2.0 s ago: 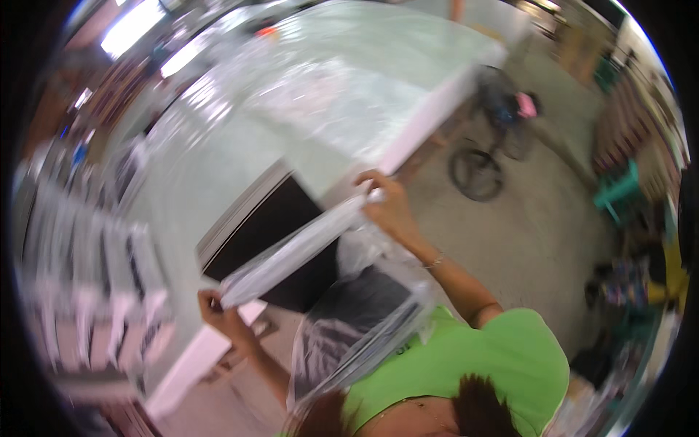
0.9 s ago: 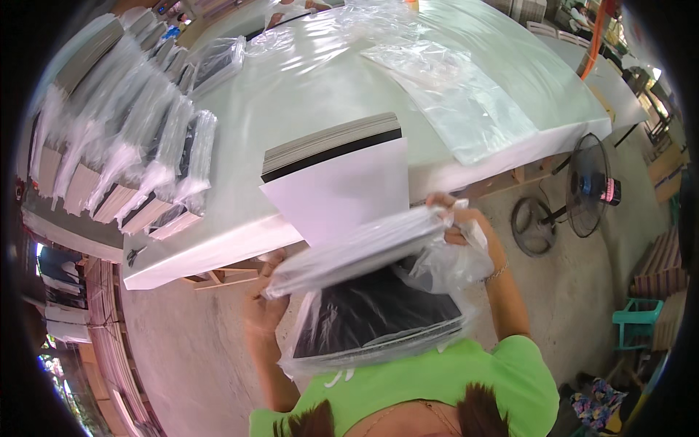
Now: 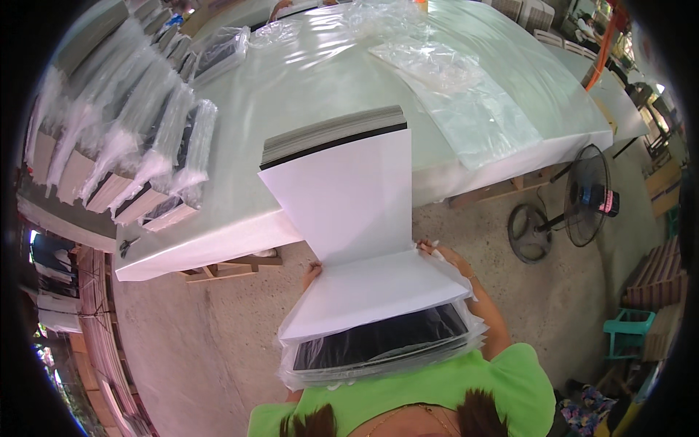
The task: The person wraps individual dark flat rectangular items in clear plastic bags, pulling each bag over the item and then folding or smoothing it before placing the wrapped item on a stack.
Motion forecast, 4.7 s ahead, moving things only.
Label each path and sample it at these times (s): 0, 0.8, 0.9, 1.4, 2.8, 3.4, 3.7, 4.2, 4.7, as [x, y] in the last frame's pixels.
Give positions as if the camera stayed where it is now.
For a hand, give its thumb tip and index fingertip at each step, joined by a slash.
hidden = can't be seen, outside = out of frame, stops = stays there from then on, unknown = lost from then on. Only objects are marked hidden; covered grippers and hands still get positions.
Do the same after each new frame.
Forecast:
black and white board: [377, 291] [371, 297] [375, 302] [369, 283] [373, 321] [373, 310] stops
clear plastic bag: [377, 297] [369, 299] [374, 302] [370, 286] [374, 325] [374, 315] stops
clear plastic bag: [450, 264] [433, 222] [436, 225] [433, 222] [526, 218] [423, 210] [399, 215] [408, 218] [421, 220]
left hand: [320, 267]/[322, 264] [450, 270]/[456, 269] [468, 276]/[473, 281] [450, 279]/[431, 291] [453, 304]/[443, 312] [401, 212]/[395, 193] [370, 189]/[388, 195] [395, 204]/[394, 211] [355, 201]/[369, 206]
right hand: [425, 245]/[418, 245] [428, 174]/[437, 156] [435, 172]/[441, 156] [432, 167]/[431, 158] [581, 179]/[580, 173] [452, 169]/[419, 141] [456, 182]/[401, 152] [405, 214]/[395, 174] [466, 190]/[460, 183]

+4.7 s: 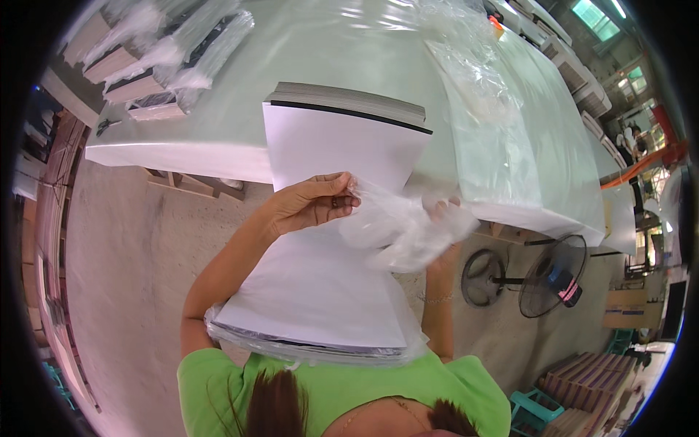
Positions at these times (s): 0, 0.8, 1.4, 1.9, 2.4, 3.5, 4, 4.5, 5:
black and white board: [341, 153] [341, 153] [341, 153] [341, 153] [341, 153] [341, 153] [336, 181] [344, 203] [311, 287]
clear plastic bag: [399, 224] [335, 218] [311, 196] [349, 233] [329, 199] [352, 208] [345, 145] [343, 205] [313, 292]
clear plastic bag: hidden [465, 289] [407, 249] [426, 274] [409, 260] [429, 267] [409, 216] [416, 253] [396, 268]
left hand: [344, 175]/[355, 186] [289, 140]/[299, 153] [300, 115]/[308, 121] [315, 163]/[325, 176] [222, 154]/[272, 146] [273, 180]/[271, 167] [251, 151]/[270, 112] [232, 197]/[249, 167] [273, 225]/[277, 221]
right hand: [454, 216]/[451, 207] [541, 301]/[530, 290] [339, 264]/[344, 247] [408, 261]/[396, 248] [430, 231]/[414, 229] [435, 241]/[429, 225] [452, 174]/[447, 144] [446, 221]/[441, 197] [388, 258]/[385, 257]

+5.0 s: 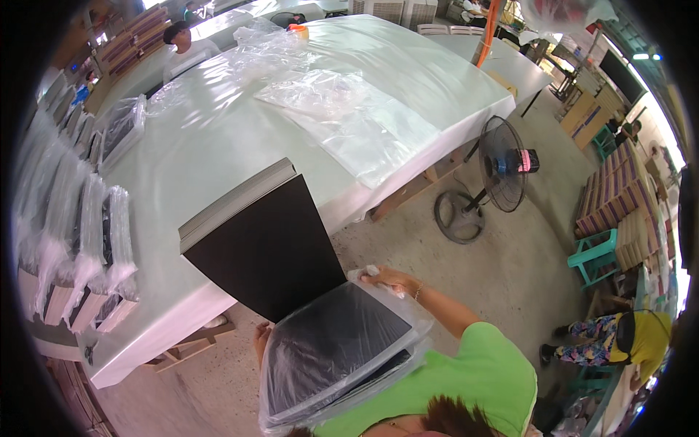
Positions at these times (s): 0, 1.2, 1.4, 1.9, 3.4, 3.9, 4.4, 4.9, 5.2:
black and white board: [273, 251] [273, 251] [273, 251] [273, 251] [273, 251] [273, 251] [273, 251] [258, 267] [263, 283]
clear plastic bag: [377, 279] [300, 271] [309, 273] [291, 250] [319, 276] [295, 262] [271, 288] [243, 248] [249, 262]
clear plastic bag: hidden hidden hidden [436, 231] [368, 307] [361, 305] [361, 300] [313, 268] [329, 270]
left hand: [266, 330]/[266, 325] [297, 267]/[299, 271] [287, 269]/[295, 271] [231, 274]/[240, 272] [261, 273]/[277, 268] [224, 291]/[244, 279] [193, 320]/[200, 293] [196, 284]/[182, 254] [196, 303]/[185, 283]
right hand: [364, 278]/[362, 279] [308, 278]/[288, 241] [322, 252]/[318, 232] [502, 220]/[496, 213] [384, 217]/[366, 222] [392, 202]/[357, 209] [363, 247]/[344, 228] [339, 189]/[318, 167] [339, 194]/[325, 175]

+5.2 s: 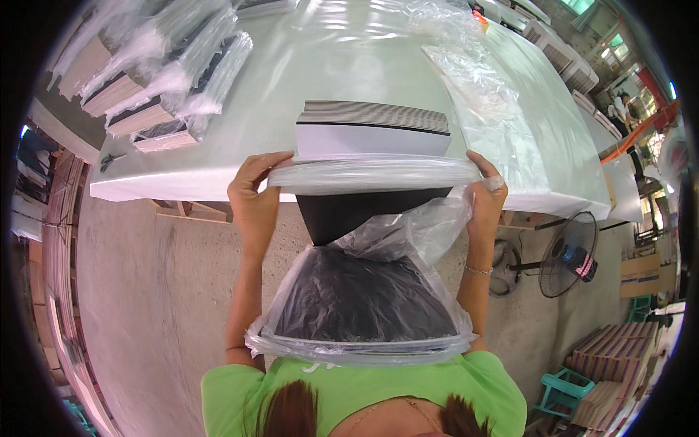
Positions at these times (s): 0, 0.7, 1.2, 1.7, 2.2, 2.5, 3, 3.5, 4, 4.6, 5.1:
black and white board: [366, 202] [362, 291] stops
clear plastic bag: [374, 175] [362, 298] stops
clear plastic bag: [415, 232] [455, 285] [476, 246] [436, 215] [414, 209] [411, 212] [407, 217] [398, 222] [398, 224] [395, 228] [414, 202]
left hand: [278, 176]/[285, 151] [301, 253]/[306, 252] [353, 217]/[354, 213] [423, 197]/[410, 177] [415, 189]/[409, 179] [411, 166]/[407, 186] [413, 172]/[413, 180] [412, 183]/[413, 189] [413, 190]/[413, 197] [411, 194]/[409, 202] [365, 161]/[370, 167]
right hand: [470, 177]/[470, 155] [419, 257]/[415, 256] [549, 186]/[521, 172] [520, 173]/[467, 129] [487, 177]/[448, 134] [463, 185]/[436, 140] [449, 203]/[427, 152] [452, 198]/[430, 157] [448, 200]/[434, 158] [432, 209]/[433, 170] [472, 186]/[467, 179]

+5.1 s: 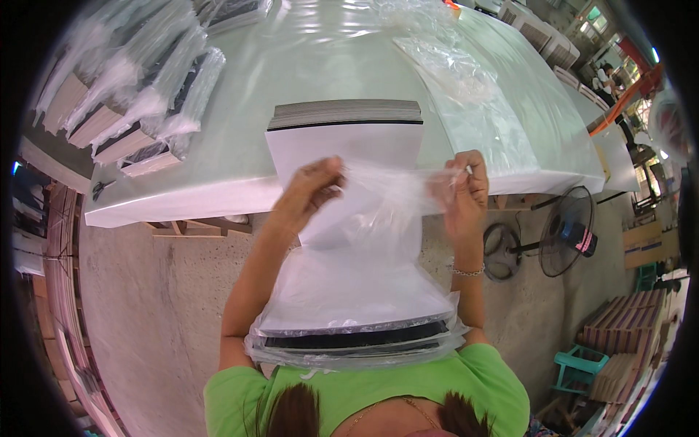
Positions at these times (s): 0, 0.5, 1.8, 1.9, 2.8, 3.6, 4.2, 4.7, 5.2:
black and white board: [349, 177] [349, 177] [337, 186] [342, 185] [395, 204] [359, 293] stops
clear plastic bag: [391, 197] [374, 210] [347, 163] [351, 162] [392, 204] [363, 298] stops
left hand: [338, 162]/[345, 167] [329, 165]/[346, 175] [278, 173]/[273, 162] [272, 168]/[273, 145] [270, 218]/[281, 195] [280, 253]/[283, 249] [278, 264]/[279, 260] [277, 264]/[279, 261] [256, 227]/[258, 225]
right hand: [448, 174]/[443, 168] [421, 207]/[411, 217] [442, 175]/[443, 164] [437, 170]/[443, 156] [436, 198]/[426, 186] [463, 144]/[467, 142] [472, 128]/[476, 131] [478, 121]/[480, 126] [483, 104]/[487, 97]

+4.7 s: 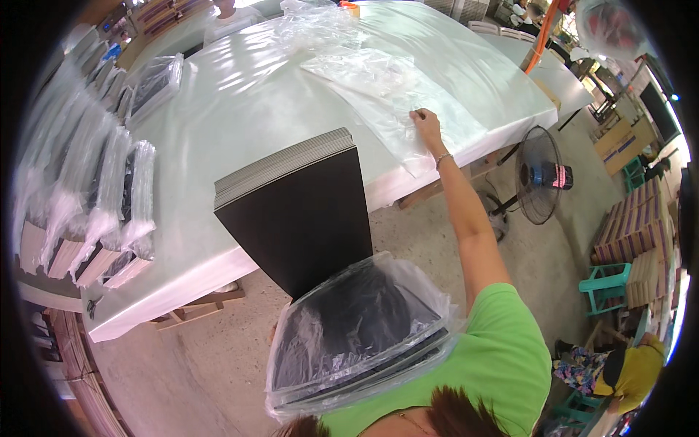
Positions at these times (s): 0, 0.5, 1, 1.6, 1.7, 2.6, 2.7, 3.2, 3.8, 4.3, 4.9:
clear plastic bag: [406, 118] [405, 113] [392, 237] [341, 231] [344, 231] [339, 246] [343, 242] [313, 287] [290, 268] [329, 290] [320, 269]
left hand: [276, 321]/[276, 317] [240, 299]/[240, 296] [359, 281]/[354, 236] [270, 254]/[279, 250] [269, 252]/[278, 251] [256, 254]/[266, 250] [237, 259]/[245, 254] [300, 255]/[304, 257] [246, 250]/[246, 249] [260, 250]/[277, 253] [259, 271]/[286, 259]
right hand: [407, 113]/[411, 116] [404, 94]/[406, 85] [396, 192]/[390, 176] [426, 134]/[416, 137] [426, 138]/[418, 140] [415, 207]/[410, 205] [465, 215]/[462, 210] [381, 222]/[374, 202] [346, 220]/[345, 217] [380, 260]/[371, 252] [398, 222]/[383, 229]

